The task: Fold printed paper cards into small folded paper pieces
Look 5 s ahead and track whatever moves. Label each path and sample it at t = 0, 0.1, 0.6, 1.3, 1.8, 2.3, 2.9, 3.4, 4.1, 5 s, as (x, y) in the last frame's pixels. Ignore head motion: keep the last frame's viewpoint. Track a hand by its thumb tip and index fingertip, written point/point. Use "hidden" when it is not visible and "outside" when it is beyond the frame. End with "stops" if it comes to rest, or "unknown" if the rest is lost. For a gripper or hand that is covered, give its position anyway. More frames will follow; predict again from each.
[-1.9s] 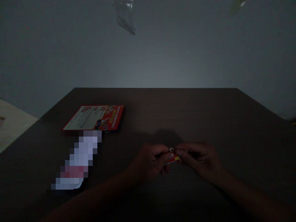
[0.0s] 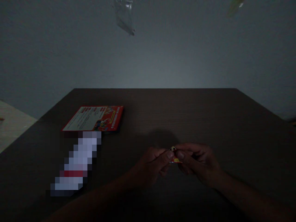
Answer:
folded red and white printed paper: (174, 156) (174, 156) (172, 158) (170, 159) (170, 155) (171, 149) (173, 150) (171, 152) (172, 157) (171, 156)
left hand: (171, 152)/(167, 171) (172, 153)/(167, 172) (171, 150)/(168, 166) (170, 148)/(178, 174) (166, 145)/(162, 165) (168, 147)/(166, 152) (169, 149)/(170, 153) (168, 148)/(170, 152) (172, 153)/(170, 157) (169, 148)/(169, 153)
right hand: (179, 155)/(170, 152) (179, 155)/(170, 152) (174, 156)/(173, 162) (175, 161)/(173, 163) (174, 163)/(172, 161) (174, 161)/(172, 149) (180, 148)/(173, 150) (176, 158)/(174, 156) (175, 157)/(173, 156) (173, 151)/(171, 156)

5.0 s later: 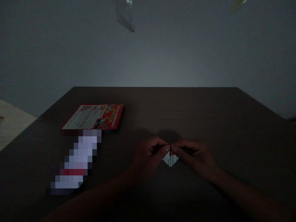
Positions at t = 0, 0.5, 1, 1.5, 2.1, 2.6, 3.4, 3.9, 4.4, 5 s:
folded red and white printed paper: (171, 155) (171, 156) (171, 154) (171, 150) (170, 146) (169, 142) (167, 138) (166, 135) (165, 136) (163, 139)
left hand: (169, 147)/(169, 152) (167, 145)/(168, 150) (164, 144)/(165, 147) (162, 141)/(162, 145) (154, 138)/(156, 140) (151, 135)/(153, 138) (147, 132)/(148, 137) (146, 130)/(147, 134) (148, 131)/(147, 134) (148, 135)/(148, 132)
right hand: (173, 150)/(171, 155) (174, 148)/(173, 154) (176, 146)/(174, 148) (180, 142)/(178, 144) (183, 138)/(182, 140) (186, 137)/(186, 137) (186, 134)/(186, 136) (186, 133)/(187, 135) (182, 132)/(183, 137) (176, 135)/(179, 139)

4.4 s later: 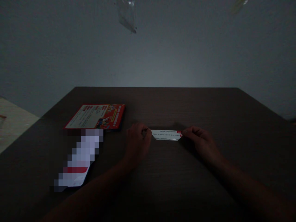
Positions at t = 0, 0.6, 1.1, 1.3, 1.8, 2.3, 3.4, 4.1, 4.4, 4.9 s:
folded red and white printed paper: (166, 135) (164, 138) (165, 138) (165, 138) (165, 138) (165, 139) (170, 147) (172, 150) stops
left hand: (149, 130)/(149, 133) (150, 134)/(149, 131) (151, 139)/(158, 137) (150, 140)/(158, 140) (158, 142)/(159, 139) (161, 142)/(163, 138) (167, 150)/(169, 151) (169, 155)/(171, 155) (170, 154)/(173, 151) (172, 154)/(172, 151)
right hand: (182, 131)/(184, 136) (177, 134)/(179, 138) (178, 135)/(175, 136) (177, 137)/(173, 137) (176, 144)/(171, 140) (177, 143)/(172, 140) (177, 151)/(172, 146) (179, 153)/(173, 152) (180, 153)/(175, 151) (181, 152)/(176, 152)

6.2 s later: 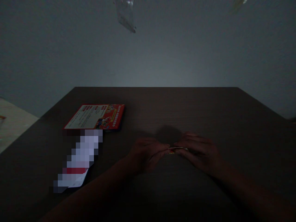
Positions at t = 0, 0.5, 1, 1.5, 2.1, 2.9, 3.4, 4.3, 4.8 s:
folded red and white printed paper: (173, 150) (171, 149) (170, 147) (171, 147) (171, 144) (172, 144) (168, 138) (166, 137) (170, 139)
left hand: (166, 153)/(171, 149) (166, 148)/(168, 147) (169, 153)/(168, 142) (169, 156)/(169, 140) (162, 142)/(165, 143) (164, 141)/(167, 146) (166, 142)/(158, 124) (170, 147)/(161, 125) (173, 150)/(166, 131)
right hand: (178, 152)/(174, 150) (178, 149)/(176, 150) (175, 151)/(174, 146) (175, 153)/(174, 145) (178, 147)/(174, 145) (181, 143)/(175, 146) (178, 147)/(173, 139) (171, 149)/(172, 132) (175, 148)/(175, 140)

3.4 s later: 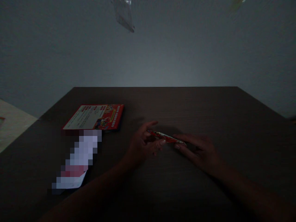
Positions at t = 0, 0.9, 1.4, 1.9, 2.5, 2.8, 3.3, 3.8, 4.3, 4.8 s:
folded red and white printed paper: (167, 138) (165, 136) (169, 139) (168, 142) (167, 140) (168, 140) (168, 140) (169, 139) (168, 140) (173, 148)
left hand: (165, 141)/(157, 123) (169, 146)/(160, 124) (172, 150)/(165, 131) (171, 152)/(164, 134) (173, 153)/(165, 133) (171, 154)/(165, 133) (171, 155)/(167, 134) (170, 153)/(167, 133) (166, 147)/(164, 131) (170, 152)/(163, 133)
right hand: (178, 147)/(172, 139) (171, 149)/(171, 132) (175, 148)/(174, 140) (176, 150)/(181, 142) (172, 149)/(183, 147) (171, 155)/(180, 149) (173, 155)/(180, 149) (173, 153)/(179, 148) (172, 154)/(177, 149) (175, 155)/(173, 154)

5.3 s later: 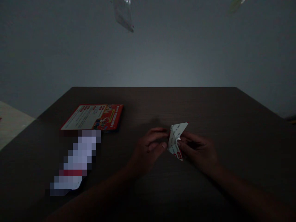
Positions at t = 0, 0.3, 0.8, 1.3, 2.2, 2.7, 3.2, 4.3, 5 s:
folded red and white printed paper: (176, 140) (178, 141) (176, 142) (172, 143) (172, 146) (169, 140) (146, 118) (146, 114) (146, 114)
left hand: (167, 145)/(171, 138) (169, 149)/(172, 141) (172, 150)/(181, 149) (167, 140)/(174, 142) (167, 140)/(171, 148) (162, 135)/(165, 139) (144, 132)/(143, 126) (144, 133)/(143, 122) (144, 135)/(145, 124)
right hand: (176, 144)/(172, 135) (178, 144)/(173, 140) (177, 148)/(169, 140) (174, 154)/(168, 141) (174, 152)/(166, 148) (170, 145)/(166, 146) (149, 121)/(148, 124) (154, 116)/(153, 119) (154, 115)/(154, 115)

